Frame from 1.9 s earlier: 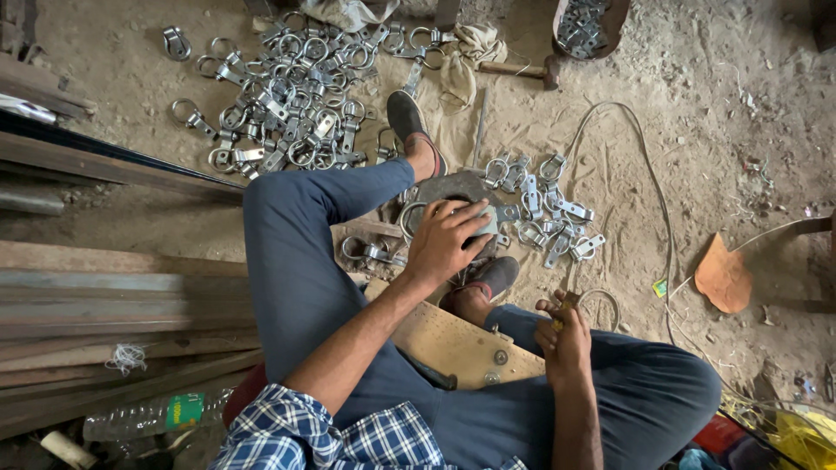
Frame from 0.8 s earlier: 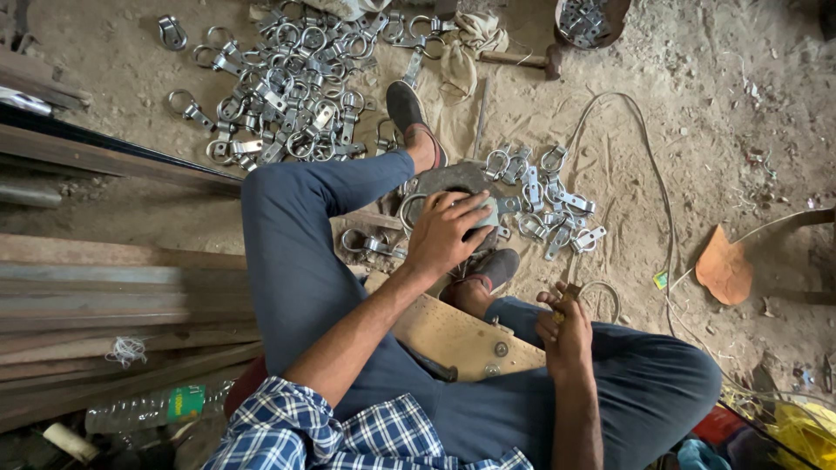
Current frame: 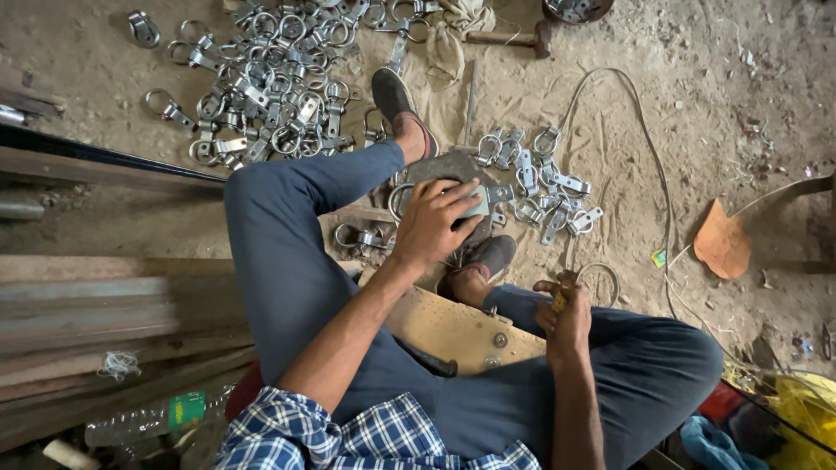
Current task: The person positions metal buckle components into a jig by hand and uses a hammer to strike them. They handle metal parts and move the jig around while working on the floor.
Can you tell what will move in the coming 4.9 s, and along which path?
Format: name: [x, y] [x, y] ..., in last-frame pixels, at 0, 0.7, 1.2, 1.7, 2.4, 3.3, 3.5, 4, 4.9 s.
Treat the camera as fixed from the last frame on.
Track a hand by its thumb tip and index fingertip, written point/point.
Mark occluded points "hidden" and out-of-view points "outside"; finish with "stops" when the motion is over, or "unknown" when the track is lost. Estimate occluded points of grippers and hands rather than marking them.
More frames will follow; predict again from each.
small pale blue-grey sheet: [475, 201] [477, 191] [473, 183] [464, 185] [474, 192] [470, 188] [473, 187] [472, 183] [461, 177]
short yellow blade strip: [562, 292] [528, 237] [491, 191] [509, 218] [532, 253] [532, 254] [527, 252] [508, 202] hidden
shiny metal buckle with ring and strap: [448, 198] [451, 181] [451, 169] [449, 172] [447, 182] [446, 179] [448, 177] [449, 172] [445, 162]
left hand: [480, 219]/[478, 201] [478, 211]/[478, 189] [477, 202]/[477, 183] [476, 208]/[478, 187] [478, 213]/[477, 193] [473, 209]/[474, 190] [475, 207]/[476, 186] [475, 204]/[477, 183] [476, 200]/[478, 179]
right hand: [567, 284]/[559, 282] [527, 247]/[533, 241] [488, 195]/[491, 191] [487, 188]/[491, 189] [531, 266]/[537, 259] [532, 263]/[538, 258] [529, 261]/[533, 260] [508, 214]/[513, 206] [487, 183]/[491, 181]

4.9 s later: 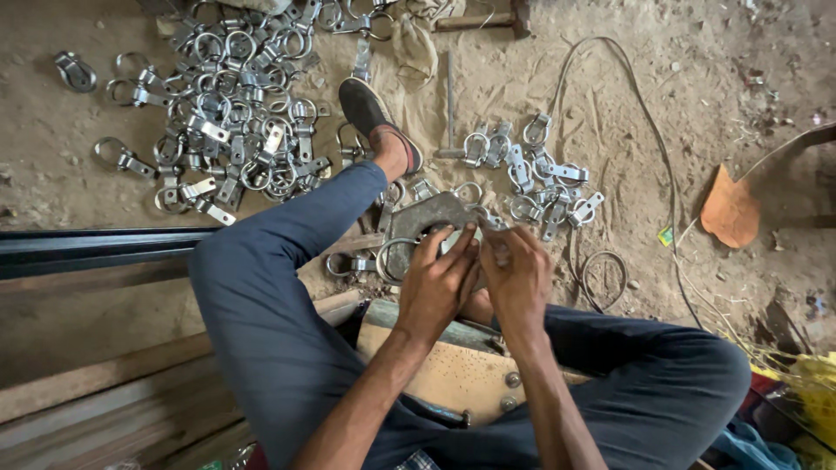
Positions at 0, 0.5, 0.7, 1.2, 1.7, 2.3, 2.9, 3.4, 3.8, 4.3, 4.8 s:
small pale blue-grey sheet: [456, 243] [463, 246] [461, 240] [464, 253] [469, 316] hidden hidden hidden [473, 440] stops
short yellow blade strip: hidden hidden hidden hidden [542, 346] [495, 380] [498, 384] [502, 388] [499, 399] [496, 413] [496, 413]
dark steel punch: [443, 413] [443, 413] [443, 413] [443, 413] [443, 413] [443, 413] [443, 413] [482, 412] [487, 408] [482, 352] [489, 355]
shiny metal buckle with ring and strap: [438, 243] [439, 252] [439, 250] [445, 270] [469, 301] stops
left hand: [477, 265]/[475, 242] [476, 261]/[475, 240] [476, 262]/[474, 242] [474, 269]/[474, 249] [468, 328]/[471, 298] [461, 404]/[477, 386] [460, 398]/[467, 392] [469, 419]/[472, 395] [475, 419]/[477, 398] [490, 374]/[481, 347] [492, 376]/[490, 348]
right hand: [486, 247]/[490, 242] [487, 246]/[489, 241] [488, 250]/[491, 243] [492, 254]/[493, 247] [553, 344]/[547, 331] [502, 376]/[501, 363] [501, 392]/[494, 370] [501, 394]/[496, 369] [497, 398]/[491, 380] [486, 394]/[494, 352] [488, 387]/[499, 349]

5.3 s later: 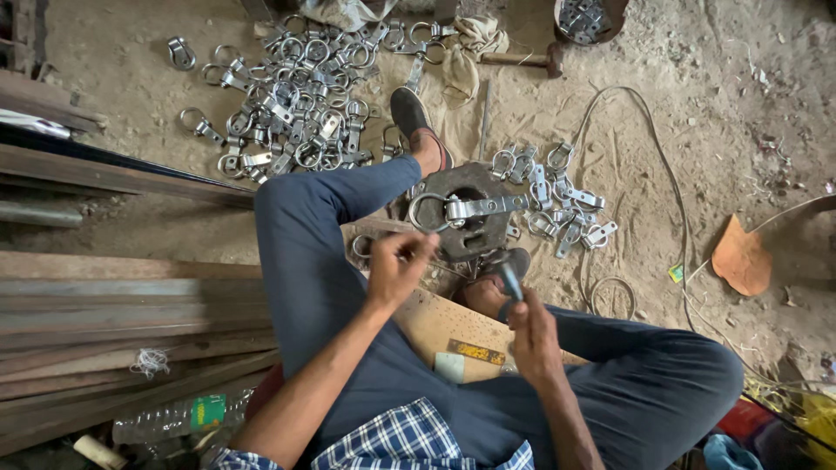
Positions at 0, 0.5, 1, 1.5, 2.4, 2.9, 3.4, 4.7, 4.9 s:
dark steel punch: [511, 279] [548, 271] [558, 273] [569, 271] [557, 265] [567, 266] [570, 268] [538, 197] [523, 184]
shiny metal buckle with ring and strap: [468, 209] [475, 210] [481, 209] [468, 218] [480, 220] [473, 215] [465, 210] [459, 207] [457, 205]
left hand: [436, 240]/[433, 253] [477, 272]/[464, 234] [472, 265]/[461, 225] [455, 270]/[445, 236] [468, 271]/[461, 239] [469, 270]/[458, 230] [468, 263]/[448, 209] [457, 229]/[458, 194] [458, 227]/[459, 194]
right hand: [519, 303]/[515, 291] [554, 295]/[540, 285] [562, 298]/[546, 286] [569, 296]/[552, 286] [566, 290]/[550, 279] [576, 295]/[557, 286] [582, 297]/[559, 286] [534, 218]/[547, 201] [521, 208]/[531, 190]

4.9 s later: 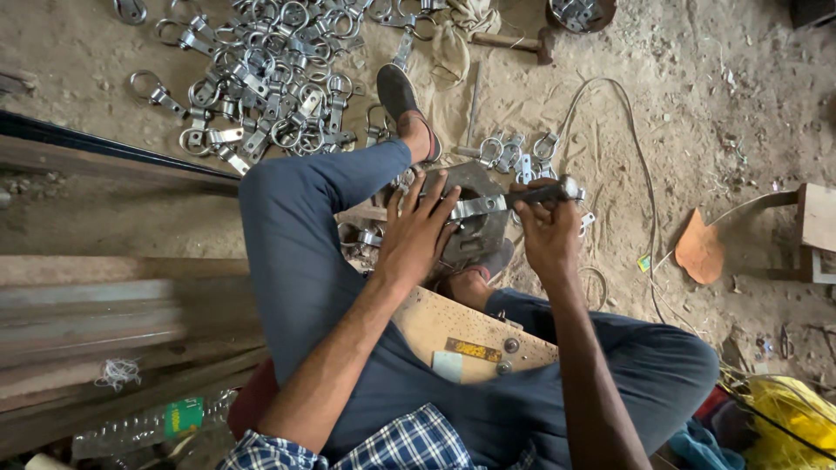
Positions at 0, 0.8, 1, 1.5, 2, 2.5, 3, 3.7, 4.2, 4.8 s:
dark steel punch: [543, 193] [537, 189] [532, 187] [527, 190] [520, 191] [519, 193] [518, 196] [517, 201] [513, 198] [520, 201]
left hand: [454, 224]/[457, 188] [453, 224]/[456, 188] [490, 232]/[482, 189] [500, 213]/[499, 191] [501, 215]/[515, 167] [516, 204]/[520, 176] [518, 207]/[520, 182] [517, 211]/[517, 188] [515, 211]/[516, 185] [521, 213]/[523, 189]
right hand: [519, 205]/[531, 186] [515, 201]/[525, 186] [513, 199]/[521, 186] [509, 203]/[516, 188] [508, 206]/[516, 194] [508, 212]/[517, 207] [609, 362]/[648, 340] [441, 271]/[454, 240] [433, 271]/[447, 245] [427, 272]/[445, 253]

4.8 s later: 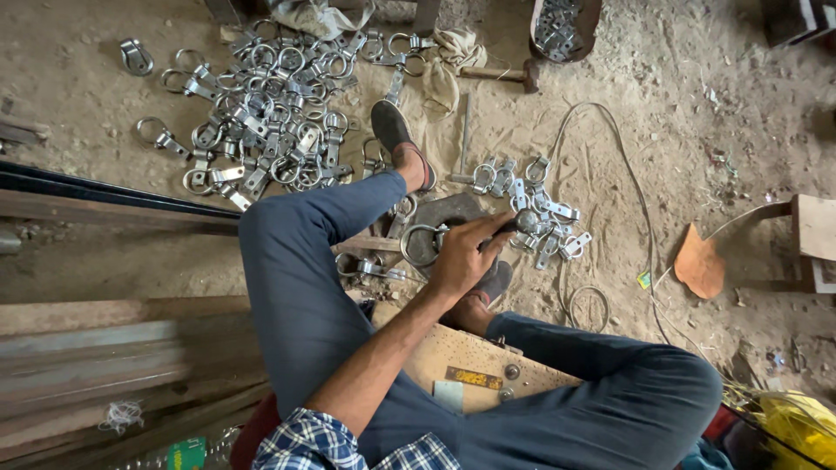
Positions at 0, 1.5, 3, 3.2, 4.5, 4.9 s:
heavy steel hammer: hidden [605, 415] [612, 416] [621, 420] [633, 418] [617, 403]
right hand: [427, 299]/[442, 280] [589, 390]/[596, 402] [573, 373]/[582, 410] [578, 380]/[586, 411] [605, 381]/[595, 408] [584, 363]/[579, 397]

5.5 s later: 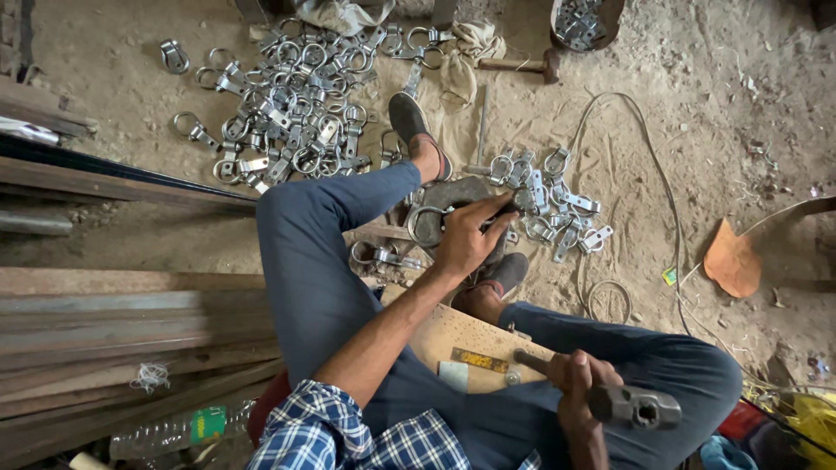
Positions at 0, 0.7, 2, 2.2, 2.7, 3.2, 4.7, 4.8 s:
dark steel punch: [509, 205] [508, 205] [508, 205] [494, 191] [448, 175] [450, 176] [441, 183] [419, 197]
heavy steel hammer: [613, 399] [627, 413] [625, 402] [624, 401] [624, 400] [631, 403] [636, 396] [635, 393]
left hand: [513, 217]/[510, 196] [512, 216]/[508, 195] [512, 214]/[509, 197] [495, 207]/[497, 202] [448, 191]/[449, 179] [451, 192]/[448, 181] [446, 200]/[439, 190] [430, 206]/[416, 198]
right hand: [581, 351]/[571, 383] [602, 362]/[586, 392] [595, 353]/[581, 384] [596, 353]/[580, 384] [594, 355]/[581, 383] [603, 358]/[585, 386] [607, 354]/[590, 380] [605, 352]/[591, 379]

